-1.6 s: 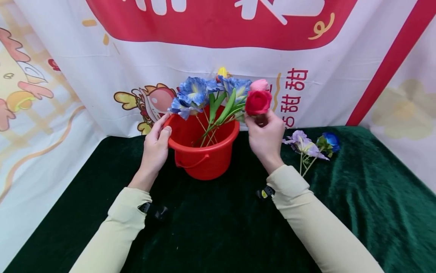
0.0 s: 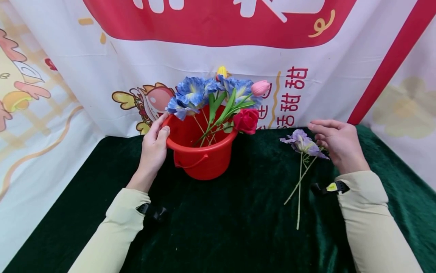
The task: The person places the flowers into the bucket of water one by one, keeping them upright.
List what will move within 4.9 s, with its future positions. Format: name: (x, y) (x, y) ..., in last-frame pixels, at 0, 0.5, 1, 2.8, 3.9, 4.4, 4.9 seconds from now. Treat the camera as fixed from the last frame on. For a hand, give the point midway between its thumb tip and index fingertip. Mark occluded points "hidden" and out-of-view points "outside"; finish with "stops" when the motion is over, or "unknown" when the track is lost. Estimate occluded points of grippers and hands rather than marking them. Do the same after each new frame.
dark blue rose: (329, 142) (329, 142) (327, 140) (318, 93) (304, 94) (249, 122) (254, 131)
right hand: (304, 120) (319, 137) (317, 148) (302, 107) (277, 103) (236, 125) (255, 135)

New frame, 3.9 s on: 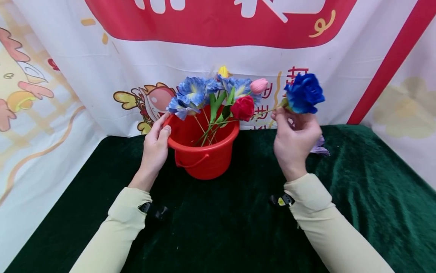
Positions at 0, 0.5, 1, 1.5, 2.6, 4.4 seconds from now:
dark blue rose: (304, 94) (248, 122) (252, 131) stops
light purple iris: (320, 147) (320, 147) (320, 147) (320, 147) (303, 138) (322, 86)
right hand: (278, 103) (237, 125) (256, 134) (301, 129) (295, 156) (297, 91)

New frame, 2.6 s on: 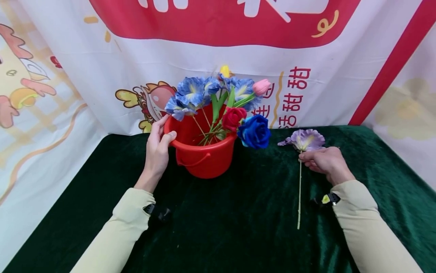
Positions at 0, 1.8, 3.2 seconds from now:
light purple iris: (305, 140) (326, 90) hidden
right hand: (296, 156) (300, 91) unknown

